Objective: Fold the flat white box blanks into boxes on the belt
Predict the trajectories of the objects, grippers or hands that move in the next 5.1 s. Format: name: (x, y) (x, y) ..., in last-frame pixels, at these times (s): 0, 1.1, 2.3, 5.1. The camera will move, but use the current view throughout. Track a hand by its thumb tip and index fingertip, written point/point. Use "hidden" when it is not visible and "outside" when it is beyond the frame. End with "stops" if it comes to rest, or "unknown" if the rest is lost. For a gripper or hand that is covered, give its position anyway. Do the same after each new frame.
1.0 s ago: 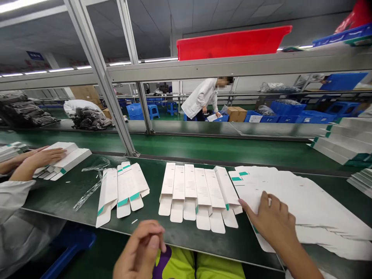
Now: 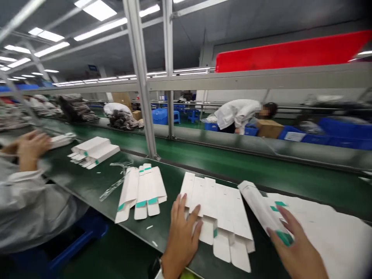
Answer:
white and teal carton: (263, 211) (264, 219) (269, 228) (269, 228)
left hand: (198, 224)/(203, 209) (199, 222)/(203, 211) outside/(218, 228) unknown
right hand: (274, 226)/(279, 213) (271, 235)/(275, 220) outside/(229, 268) unknown

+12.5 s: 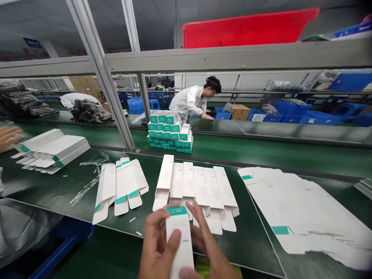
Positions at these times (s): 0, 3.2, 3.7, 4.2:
white and teal carton: (180, 242) (178, 186) stops

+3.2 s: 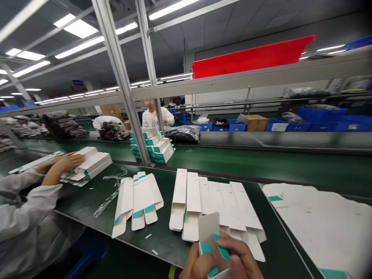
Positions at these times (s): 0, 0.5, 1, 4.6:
white and teal carton: hidden hidden outside (209, 194)

